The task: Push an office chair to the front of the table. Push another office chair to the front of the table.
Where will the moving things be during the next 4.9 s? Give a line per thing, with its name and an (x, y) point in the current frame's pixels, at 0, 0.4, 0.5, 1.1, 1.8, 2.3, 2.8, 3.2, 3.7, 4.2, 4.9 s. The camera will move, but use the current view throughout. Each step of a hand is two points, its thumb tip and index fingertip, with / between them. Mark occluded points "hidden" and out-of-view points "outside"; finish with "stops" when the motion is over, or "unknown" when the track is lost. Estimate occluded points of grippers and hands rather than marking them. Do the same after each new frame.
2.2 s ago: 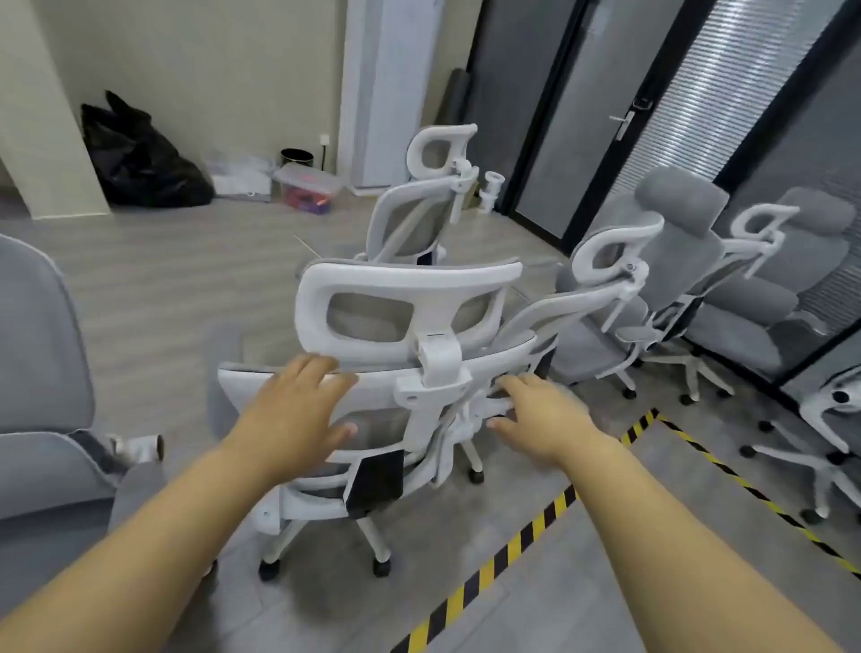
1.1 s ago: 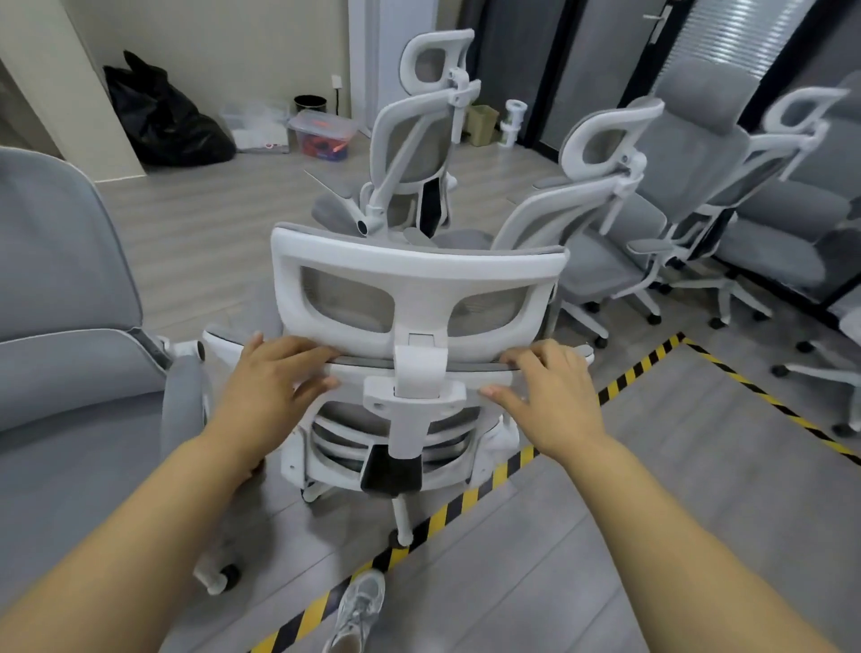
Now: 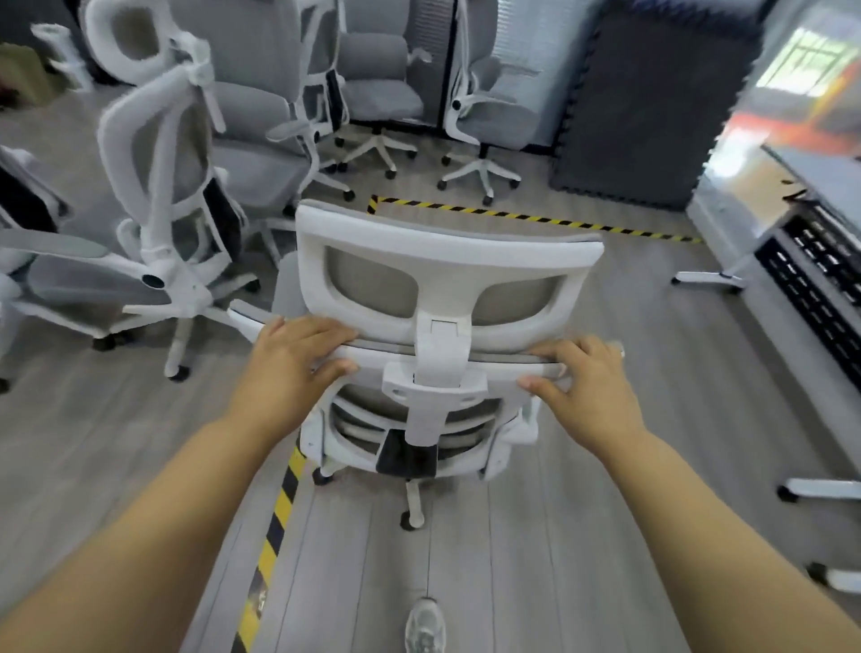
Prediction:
white and gray office chair: (417, 384) (562, 339) (587, 325) (676, 236) (723, 171) (763, 146) (779, 131) (780, 128) (784, 126) (788, 134) (788, 134)
left hand: (352, 356)/(355, 327) (507, 301)/(500, 285) (529, 290)/(520, 274) (648, 209)/(637, 204) (701, 153)/(700, 147) (738, 129)/(739, 123) (767, 110)/(758, 115) (770, 106)/(761, 114) (759, 111)/(758, 107) (715, 135)/(703, 134) (555, 141)/(537, 144)
right hand: (519, 376)/(529, 349) (643, 338)/(658, 318) (659, 329)/(672, 309) (747, 242)/(759, 236) (781, 182)/(795, 180) (808, 156)/(820, 156) (825, 144)/(836, 144) (827, 140)/(839, 141) (832, 136)/(840, 134) (799, 149)/(800, 153) (615, 121)/(599, 116)

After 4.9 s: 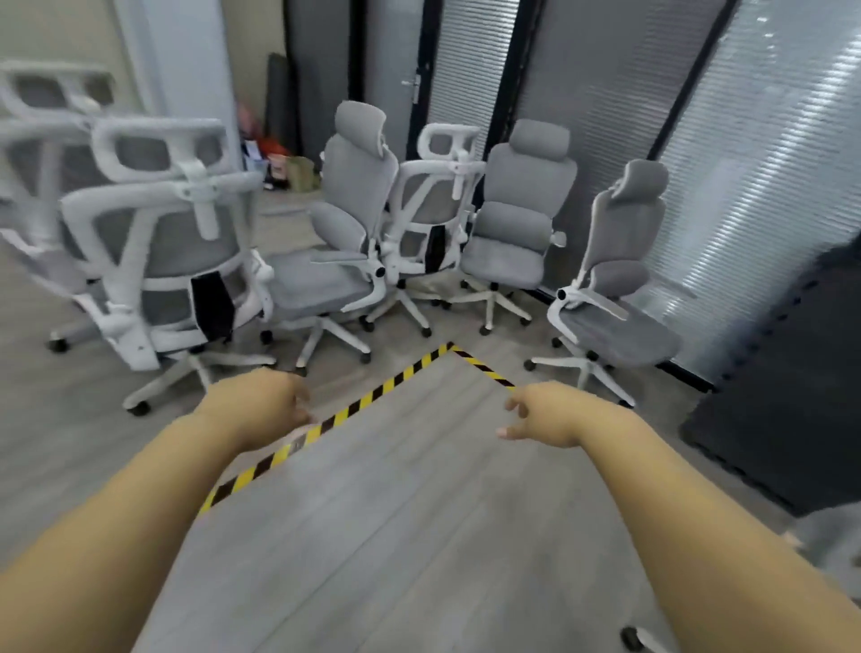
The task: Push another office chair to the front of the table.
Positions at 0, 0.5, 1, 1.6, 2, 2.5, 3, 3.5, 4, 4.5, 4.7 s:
white and gray office chair: (175, 269) (175, 269) (175, 269) (175, 269) (192, 251) (192, 258) (164, 270) (141, 288) (133, 329) (106, 380) (97, 404)
left hand: (312, 410)/(305, 397) (36, 356)/(32, 352) (59, 257)/(59, 257) (132, 203)/(129, 204) (166, 188)/(162, 177) (158, 198)/(147, 199) (110, 204)/(98, 199) (71, 233)/(53, 228) (23, 275)/(15, 264) outside outside
right hand: (488, 429)/(497, 403) (222, 343)/(243, 326) (201, 258)/(216, 253) (222, 214)/(234, 211) (240, 188)/(245, 182) (225, 181)/(228, 177) (194, 198)/(208, 194) (166, 223)/(188, 218) (140, 272)/(177, 262) (84, 343)/(145, 343) (47, 380)/(126, 388)

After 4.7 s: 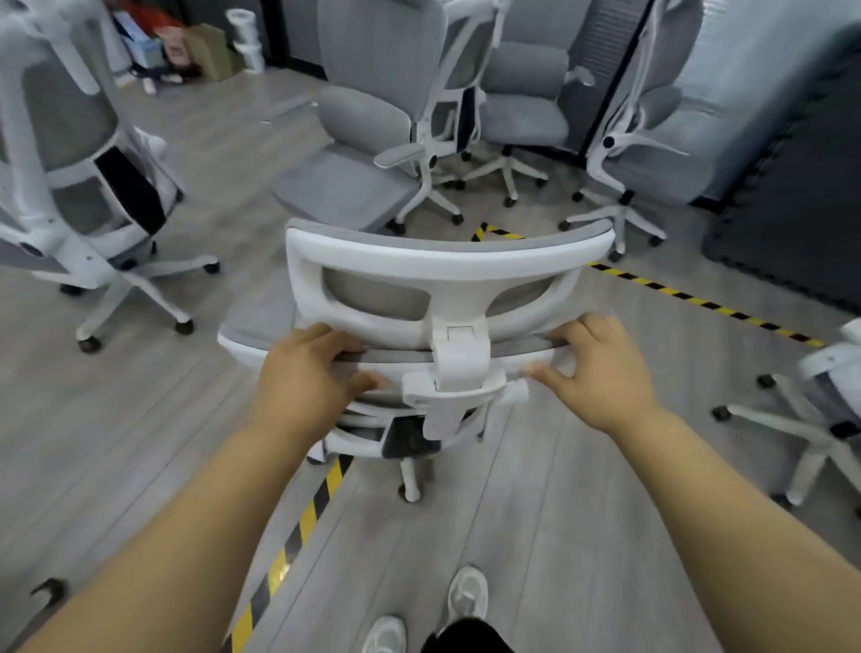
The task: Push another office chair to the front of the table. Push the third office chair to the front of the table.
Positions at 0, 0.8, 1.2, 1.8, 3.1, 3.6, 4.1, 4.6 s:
white and gray office chair: (420, 377) (688, 531) outside outside outside outside outside hidden
left hand: (380, 373)/(361, 346) (736, 583)/(701, 517) outside outside outside outside outside (687, 288)/(650, 272)
right hand: (528, 363)/(554, 347) outside outside outside outside outside outside (847, 322)/(836, 298)

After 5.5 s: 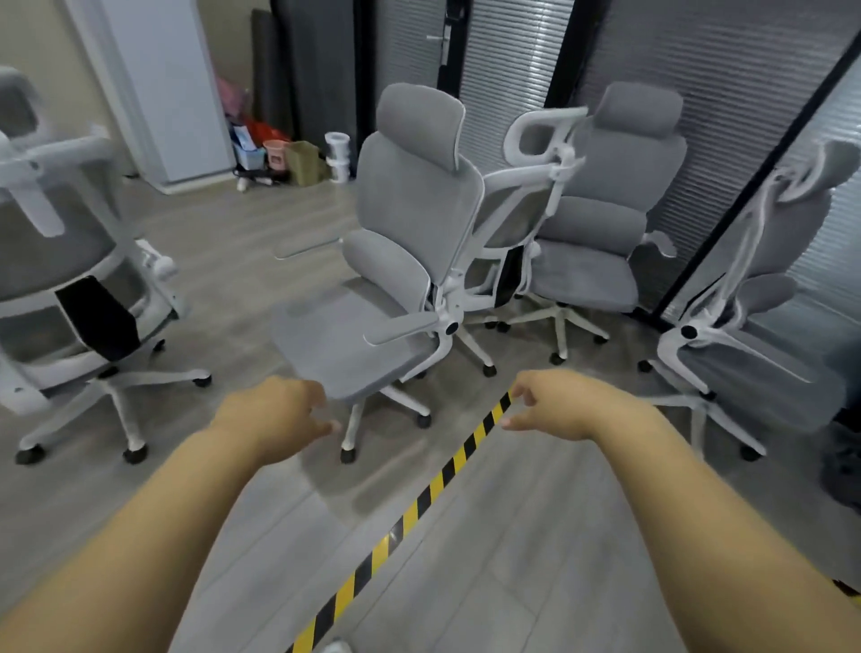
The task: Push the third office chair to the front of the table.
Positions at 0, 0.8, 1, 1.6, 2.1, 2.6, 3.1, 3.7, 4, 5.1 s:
white and gray office chair: (383, 283) (383, 283) (383, 283) (372, 269) (380, 288) (373, 293) (362, 299) (331, 329) (285, 380) outside
left hand: (342, 417)/(326, 400) (463, 248)/(452, 248) (476, 228)/(466, 228) (491, 184)/(473, 162) (481, 182)/(466, 158) (453, 215)/(443, 201) (432, 229)/(419, 215) (367, 250)/(348, 237) (356, 297)/(328, 295) outside
right hand: (496, 421)/(509, 390) (549, 258)/(556, 252) (554, 238)/(560, 234) (529, 183)/(533, 181) (496, 162)/(491, 160) (470, 163)/(455, 148) (444, 173)/(432, 163) (418, 201)/(410, 190) (384, 233)/(370, 223) outside

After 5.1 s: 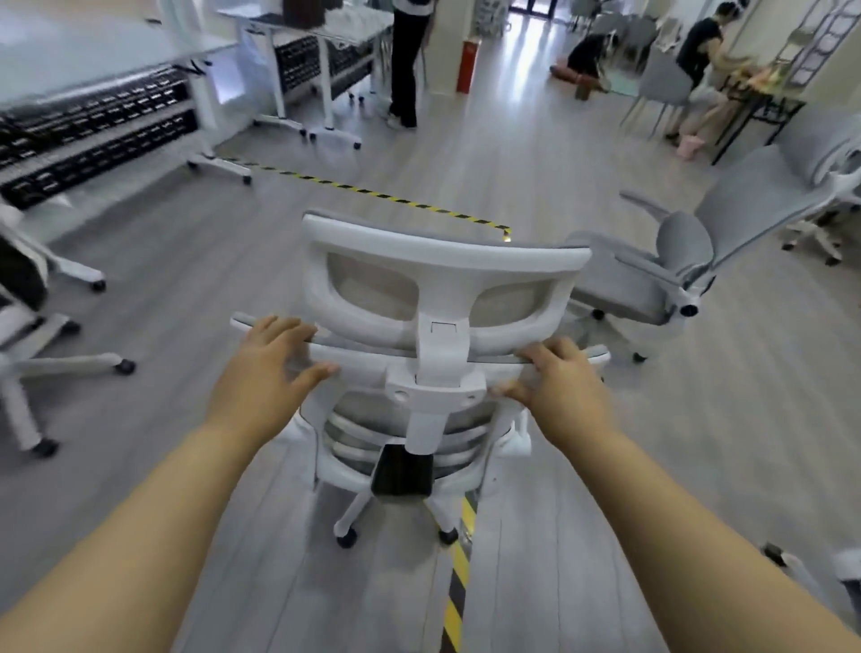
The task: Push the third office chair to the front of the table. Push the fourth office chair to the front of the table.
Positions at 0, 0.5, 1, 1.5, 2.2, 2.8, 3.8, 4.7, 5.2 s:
white and gray office chair: (417, 397) (318, 257) (222, 162) (204, 99) (135, 49) (90, 20) outside (114, 27) (114, 27)
left hand: (333, 364)/(315, 329) (242, 273)/(216, 252) (175, 183)/(148, 166) (153, 124)/(129, 114) (93, 66)/(70, 61) (53, 41)/(34, 36) (35, 24)/(18, 15) (214, 76)/(217, 77) (332, 126)/(339, 126)
right hand: (495, 392)/(518, 361) (392, 252)/(394, 236) (305, 174)/(308, 164) (260, 119)/(264, 113) (184, 62)/(186, 57) (141, 38)/(141, 32) (122, 21)/(119, 11) (283, 94)/(303, 98) (391, 158)/(414, 165)

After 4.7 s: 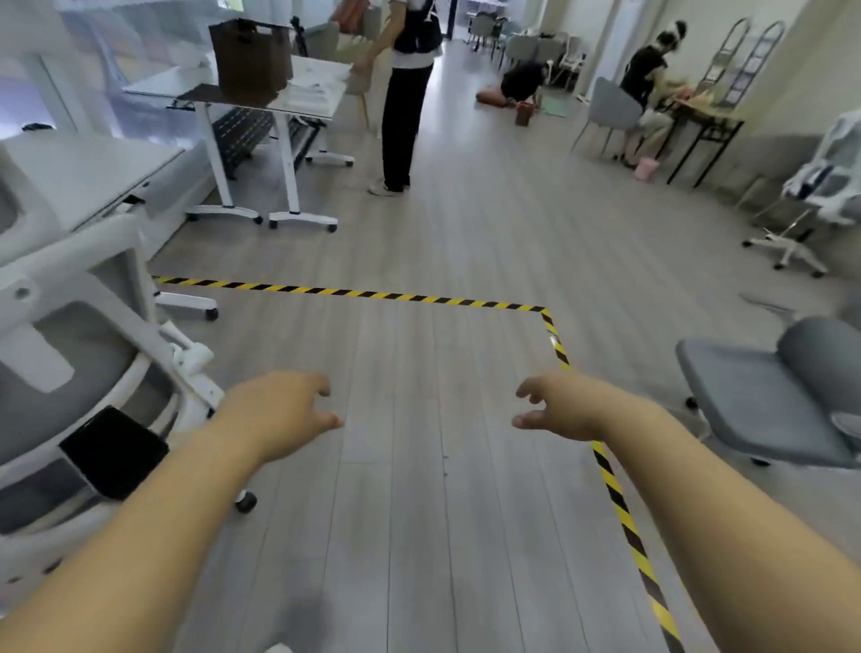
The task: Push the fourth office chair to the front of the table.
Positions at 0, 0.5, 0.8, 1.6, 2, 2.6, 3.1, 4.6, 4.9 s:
white and gray office chair: (794, 390) (794, 390) (794, 390) (794, 390) (794, 390) (794, 390) (854, 352) (764, 394) (717, 383)
left hand: (352, 413)/(337, 390) (689, 515)/(656, 475) (824, 493)/(784, 457) outside outside outside outside outside outside
right hand: (514, 421)/(522, 394) outside outside outside outside outside outside outside outside

